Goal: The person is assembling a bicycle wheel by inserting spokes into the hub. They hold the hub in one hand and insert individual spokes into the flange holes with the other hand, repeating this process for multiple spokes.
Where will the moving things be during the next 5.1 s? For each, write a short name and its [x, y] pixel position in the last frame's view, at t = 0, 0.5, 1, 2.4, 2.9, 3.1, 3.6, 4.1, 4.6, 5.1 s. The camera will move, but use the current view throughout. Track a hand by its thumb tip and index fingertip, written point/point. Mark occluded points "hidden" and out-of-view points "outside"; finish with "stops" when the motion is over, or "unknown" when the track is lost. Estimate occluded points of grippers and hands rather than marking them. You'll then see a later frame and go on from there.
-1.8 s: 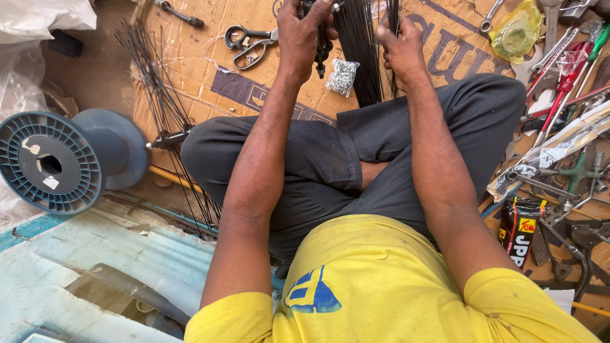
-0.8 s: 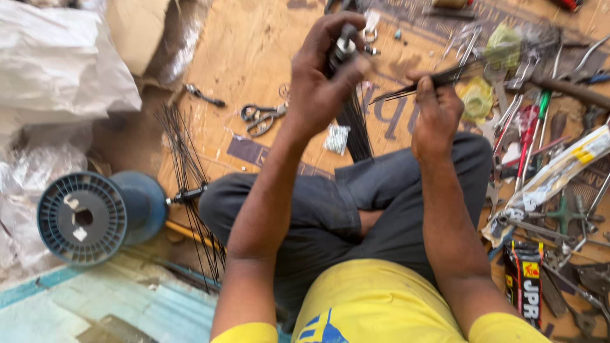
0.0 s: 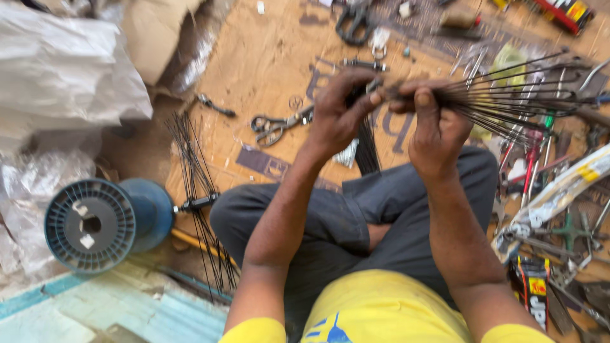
black bicycle wheel hub: [363, 95] [352, 84] [354, 86] [340, 74] [346, 80] [348, 81] stops
small bunch of black spokes: [467, 97] [452, 113] [388, 102] [428, 98] [427, 106] [388, 94] [430, 103] [419, 82] [433, 89] [422, 86]
left hand: [380, 93]/[376, 76] [363, 76]/[366, 64] [362, 75]/[368, 61] [340, 68]/[347, 51] [346, 72]/[354, 56] [354, 76]/[358, 60] [359, 80]/[353, 70] [362, 81]/[361, 70] [355, 76]/[360, 62] [357, 80]/[364, 66]
right hand: [425, 90]/[416, 87] [417, 102]/[412, 89] [383, 94]/[382, 93] [403, 93]/[400, 86] [389, 96]/[386, 90] [370, 96]/[374, 93] [392, 92]/[389, 90] [391, 87]/[388, 84] [406, 86]/[395, 78] [387, 78]/[382, 72]

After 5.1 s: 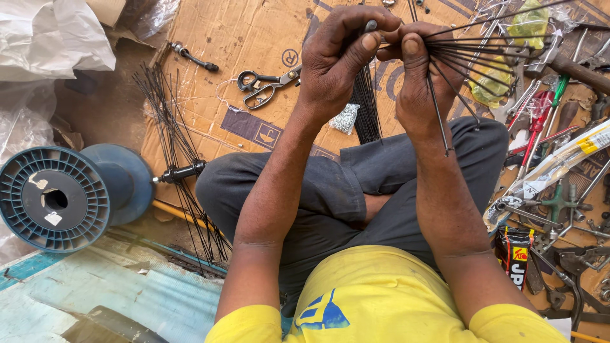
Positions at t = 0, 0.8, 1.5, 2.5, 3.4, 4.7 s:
black bicycle wheel hub: [361, 46] [361, 44] [353, 34] [354, 33] [351, 34] [346, 31]
small bunch of black spokes: [448, 51] [442, 59] [449, 51] [457, 48] [413, 63] [430, 71]
left hand: [372, 41]/[382, 21] [371, 31]/[379, 13] [362, 22]/[365, 4] [363, 22]/[365, 3] [356, 21]/[363, 7] [368, 30]/[365, 13]
right hand: [408, 39]/[401, 30] [403, 50]/[395, 39] [416, 47]/[407, 38] [430, 41]/[417, 35] [383, 51]/[390, 57] [390, 64]/[382, 54]

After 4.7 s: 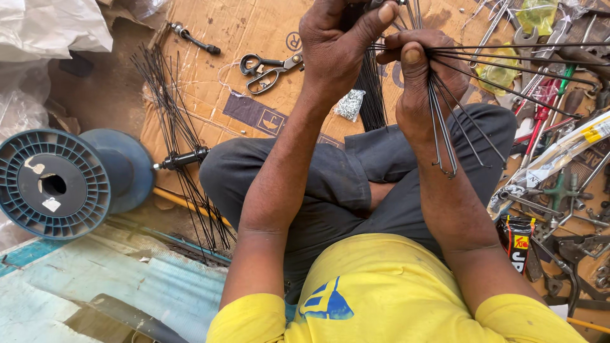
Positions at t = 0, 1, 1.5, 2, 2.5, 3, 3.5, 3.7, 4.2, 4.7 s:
black bicycle wheel hub: [360, 15] [362, 12] [362, 16] [365, 13] [367, 14] [364, 11] [363, 7] [360, 13] [365, 27] [362, 25]
small bunch of black spokes: [448, 59] [466, 42] [422, 37] [456, 43] [436, 48] [429, 50] [437, 69] [436, 66] [448, 44] [493, 20]
left hand: [384, 14]/outside [385, 8]/outside [386, 16]/outside [387, 7]/outside [386, 9]/[392, 2] [380, 8]/outside [378, 8]/outside [368, 3]/outside outside [364, 3]/outside
right hand: [407, 51]/[397, 41] [431, 32]/[419, 27] [394, 26]/[391, 24] [429, 20]/[426, 6] [404, 29]/[401, 15] [399, 33]/[394, 24] [427, 48]/[433, 58] [429, 42]/[420, 53] [436, 42]/[428, 43] [468, 22]/[453, 24]

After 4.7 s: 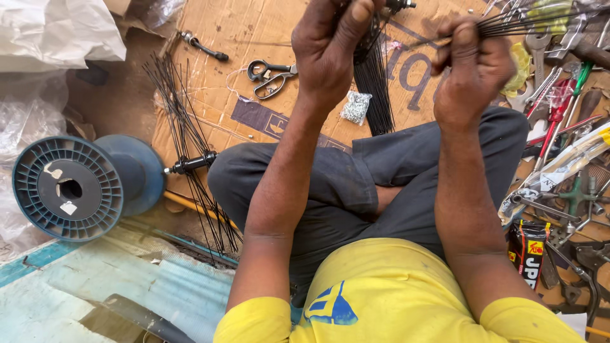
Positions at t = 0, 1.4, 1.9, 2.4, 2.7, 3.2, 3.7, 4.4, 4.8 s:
black bicycle wheel hub: [360, 33] [379, 35] stops
small bunch of black spokes: [491, 27] [473, 5] [456, 10] [441, 14] [439, 15] [433, 13] [465, 19] [470, 13] [424, 14]
left hand: [362, 13]/outside [394, 21]/[397, 5] [386, 22]/[392, 0] [386, 24]/[391, 4] [388, 27]/[395, 7] [389, 26]/[394, 6] [388, 22]/[397, 4] [389, 20]/[396, 1] [390, 25]/[397, 6]
right hand: [467, 28]/[452, 31] outside [447, 8]/[431, 3] outside/[430, 3] outside/[434, 7] [437, 4]/[427, 13] outside/[451, 6] [445, 13]/[433, 5] [418, 15]/[410, 8]

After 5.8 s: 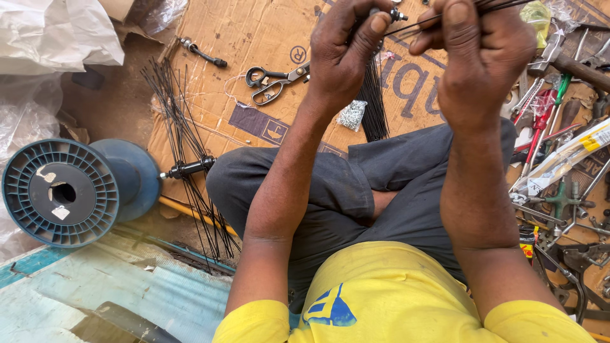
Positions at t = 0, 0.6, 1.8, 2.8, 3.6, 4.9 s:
black bicycle wheel hub: [367, 33] [370, 37] [372, 36] [375, 38] [372, 43] [374, 46]
small bunch of black spokes: [472, 10] [444, 17] [473, 19] [449, 18] [439, 31] [422, 27]
left hand: [381, 24]/[389, 10] [403, 38]/[389, 19] [400, 40]/[391, 25] [404, 42]/[394, 27] [397, 34]/[394, 20] [391, 30]/[396, 16]
right hand: [460, 8]/[438, 5] [448, 3]/[434, 22] [499, 8]/[471, 20] [454, 15]/[437, 19] [430, 29]/[439, 39] [431, 15]/[419, 21]

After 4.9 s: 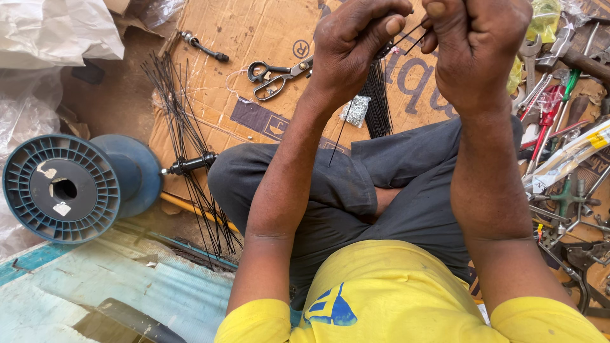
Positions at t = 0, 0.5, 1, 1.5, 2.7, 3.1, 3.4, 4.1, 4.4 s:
black bicycle wheel hub: [380, 40] [374, 29] [377, 30] [382, 30] [381, 27] [372, 33] [375, 35] [379, 42] [382, 42]
small bunch of black spokes: [431, 21] [452, 20] [428, 11] [460, 8] outside [474, 11] [463, 11] [433, 28] [470, 6]
left hand: [398, 24]/[404, 9] [388, 13]/[394, 1] [391, 16]/[397, 1] [396, 16]/outside [397, 11]/outside [391, 17]/outside [391, 20]/[405, 2] [394, 22]/[407, 3] [393, 27]/[410, 8]
right hand: [441, 8]/[427, 15] [461, 3]/[438, 18] outside [471, 3]/[445, 2] [530, 5]/outside [483, 2]/outside outside [434, 11]/[430, 16] outside

